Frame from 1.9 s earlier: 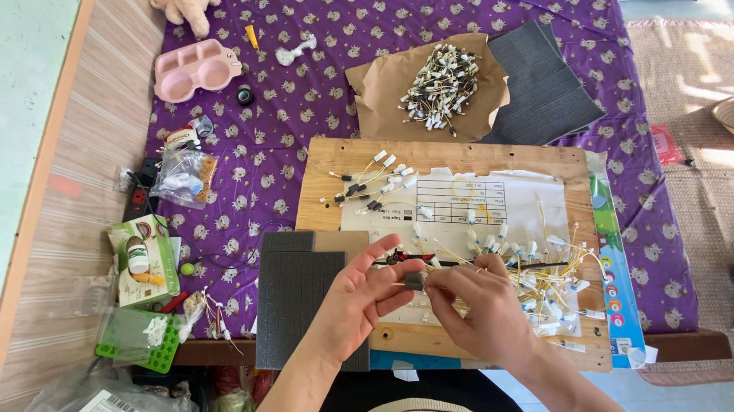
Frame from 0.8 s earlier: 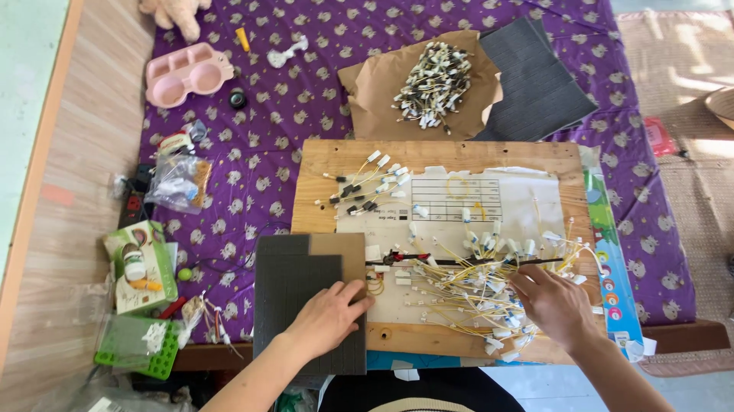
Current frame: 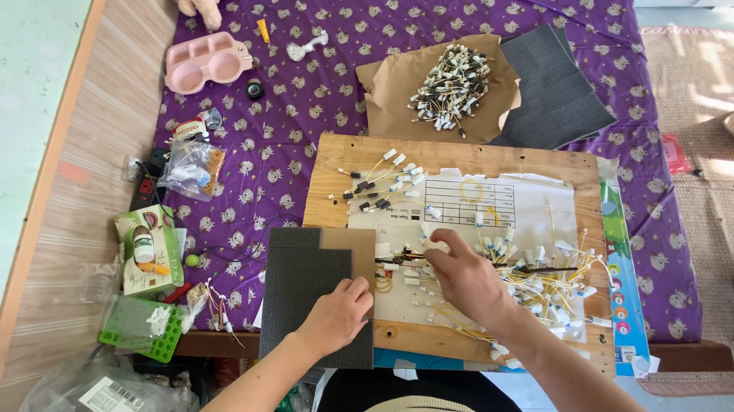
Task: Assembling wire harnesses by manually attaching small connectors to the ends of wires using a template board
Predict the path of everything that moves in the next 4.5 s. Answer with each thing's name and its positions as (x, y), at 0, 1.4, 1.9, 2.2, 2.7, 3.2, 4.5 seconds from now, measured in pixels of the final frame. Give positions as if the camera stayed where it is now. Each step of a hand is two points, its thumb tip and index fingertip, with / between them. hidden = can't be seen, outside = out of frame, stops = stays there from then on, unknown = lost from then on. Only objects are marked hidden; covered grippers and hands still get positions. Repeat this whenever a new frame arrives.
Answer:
yellow wire with white connectors: (422, 256) (426, 254) (437, 266) (449, 278) (450, 299) (453, 321) hidden
small gray foam pad: hidden (419, 257) (431, 250) (442, 290) (444, 291) (446, 319) hidden
left hand: (363, 323)/(362, 304) (421, 255)/(427, 281) (393, 244)/(438, 265) (447, 292)/(444, 268) (419, 264)/(436, 254) (457, 328)/(455, 292) (336, 270)/(353, 250)
right hand: (441, 262)/(429, 259) (439, 263)/(430, 255) (450, 269)/(443, 268) (462, 286)/(455, 286) (462, 303)/(456, 302) (453, 321)/(462, 326) (520, 258)/(519, 248)

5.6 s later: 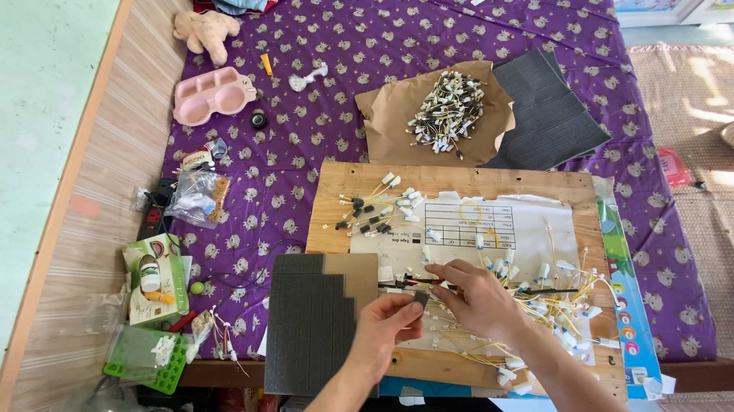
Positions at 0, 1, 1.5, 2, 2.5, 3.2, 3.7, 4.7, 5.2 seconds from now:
yellow wire with white connectors: (434, 282) (434, 280) (450, 301) (447, 313) (449, 323) (373, 208) hidden hidden hidden
small gray foam pad: (421, 298) (427, 284) (443, 310) (442, 305) (443, 322) (363, 211) hidden hidden hidden
yellow wire with white connectors: hidden hidden hidden hidden hidden hidden (480, 289) (430, 283) (428, 283)
left hand: (419, 308)/(419, 301) (417, 299)/(441, 314) (449, 320)/(441, 298) (397, 271)/(426, 277) (451, 334)/(448, 302) (361, 240)/(362, 221) (329, 308)/(333, 289) (430, 305)/(431, 304) (423, 297)/(422, 297)
right hand: (435, 288)/(426, 266) (440, 278)/(436, 278) (460, 304)/(457, 308) (461, 317)/(456, 315) (450, 320)/(465, 339) (497, 309)/(475, 287) (487, 293)/(483, 289) (439, 288)/(428, 277) (439, 289)/(427, 278)

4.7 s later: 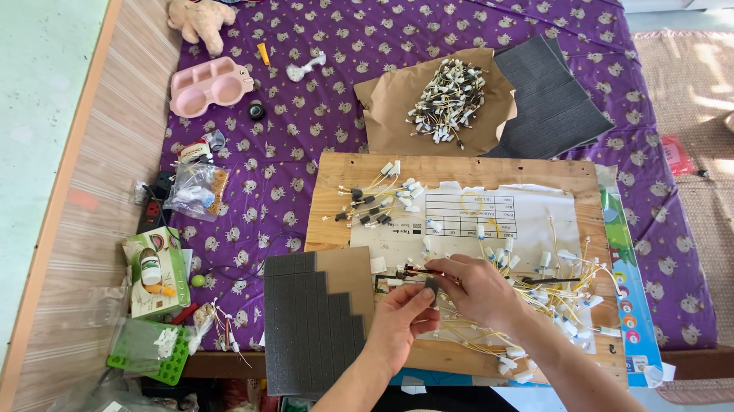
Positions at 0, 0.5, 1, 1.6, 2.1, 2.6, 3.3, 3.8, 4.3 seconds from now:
yellow wire with white connectors: (430, 272) (428, 272) (430, 269) (439, 291) (440, 306) (421, 271) hidden hidden hidden
small gray foam pad: (431, 287) (422, 283) (426, 275) (433, 299) (433, 300) (412, 268) hidden hidden hidden
yellow wire with white connectors: hidden hidden hidden hidden hidden hidden hidden (475, 290) (417, 273)
small gray foam pad: hidden hidden hidden hidden hidden hidden hidden (302, 265) (320, 259)
left hand: (430, 294)/(431, 293) (423, 286)/(422, 286) (418, 284)/(431, 311) (436, 301)/(433, 288) (418, 300)/(424, 269) (426, 270)/(423, 259) (298, 278)/(317, 249) (300, 277)/(299, 265) (326, 270)/(314, 268)
right hand: (439, 277)/(427, 266) (439, 278)/(426, 267) (438, 271)/(438, 271) (454, 299)/(448, 296) (449, 311)/(451, 315) (459, 283)/(449, 278) (527, 309)/(485, 298) (497, 301)/(477, 298) (429, 277)/(420, 277)

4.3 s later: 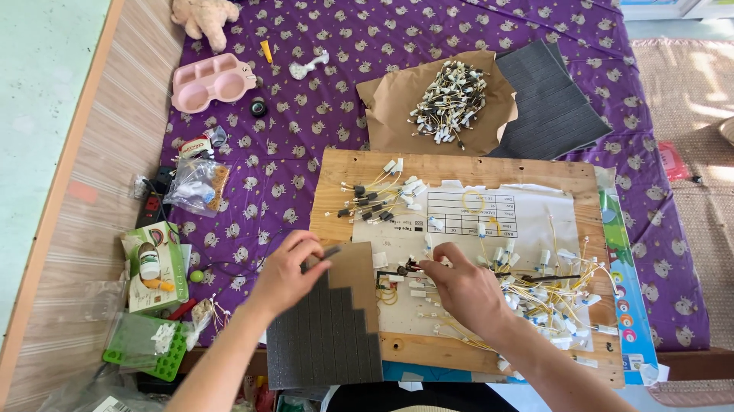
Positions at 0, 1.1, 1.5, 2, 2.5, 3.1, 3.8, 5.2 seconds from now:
yellow wire with white connectors: (422, 268) (434, 269) (436, 269) (445, 276) (441, 284) (440, 294) (365, 198) hidden
small gray foam pad: (325, 254) (428, 278) (427, 272) (437, 281) (433, 278) (434, 293) (352, 205) hidden
left hand: (331, 265)/(319, 263) (431, 285)/(425, 291) (428, 273)/(417, 287) (428, 272)/(435, 272) (405, 262)/(425, 245) (437, 306)/(437, 259) (357, 217)/(342, 183) (306, 276)/(290, 264)
right hand: (435, 272)/(425, 272) (443, 272)/(430, 264) (447, 269)/(440, 268) (454, 278)/(447, 277) (455, 289)/(449, 288) (443, 296)/(452, 311) (502, 297)/(487, 288) (439, 271)/(433, 266)

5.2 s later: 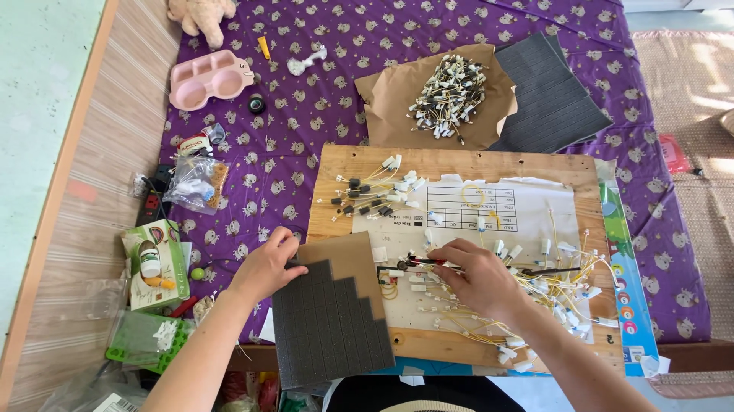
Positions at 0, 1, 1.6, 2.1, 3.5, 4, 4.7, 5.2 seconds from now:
small gray foam pad: (292, 262) (422, 272) (430, 264) (429, 272) hidden hidden hidden hidden
yellow wire with white connectors: hidden hidden hidden hidden hidden (463, 281) (431, 259) (432, 261)
small gray foam pad: hidden hidden hidden hidden hidden hidden (409, 279) (424, 269)
left hand: (304, 273)/(287, 261) (425, 265)/(419, 277) (399, 242)/(434, 266) (437, 279)/(433, 261) (343, 265)/(356, 252) (342, 301)/(342, 289) (408, 293)/(406, 279) (425, 279)/(420, 272)
right hand: (437, 266)/(430, 261) (440, 264)/(433, 258) (452, 271)/(443, 272) (456, 281)/(446, 279) (490, 314)/(489, 310) (468, 289)/(466, 292) (439, 262)/(434, 253) (441, 264)/(435, 258)

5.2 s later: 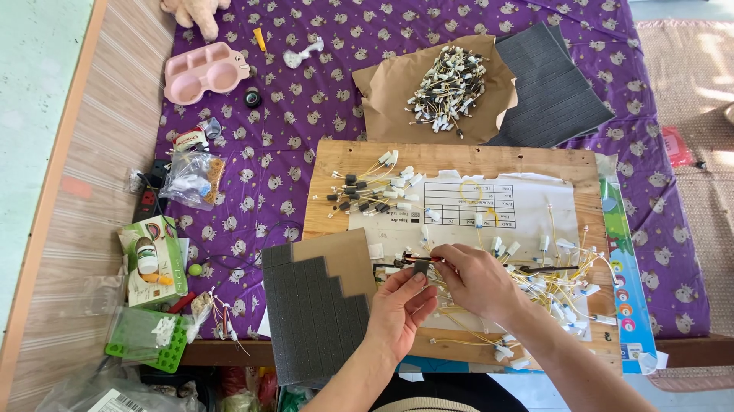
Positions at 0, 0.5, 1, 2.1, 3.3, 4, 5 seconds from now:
yellow wire with white connectors: (429, 260) (431, 260) (436, 278) (438, 292) hidden hidden hidden
small gray foam pad: (421, 268) (424, 264) (429, 288) (432, 290) hidden hidden hidden
yellow wire with white connectors: hidden hidden hidden hidden (439, 270) (422, 259) (431, 259)
small gray foam pad: hidden hidden hidden hidden hidden (397, 286) (423, 269)
left hand: (422, 278)/(417, 271) (417, 268)/(421, 279) (430, 291)/(435, 272) (436, 304)/(428, 264) (334, 304)/(330, 290) (402, 296)/(382, 298) (420, 274)/(415, 281)
right hand: (439, 263)/(433, 257) (441, 261)/(436, 258) (449, 278)/(444, 274) (442, 286)/(450, 306) (450, 279)/(447, 279) (428, 257)/(424, 258) (438, 264)/(433, 259)

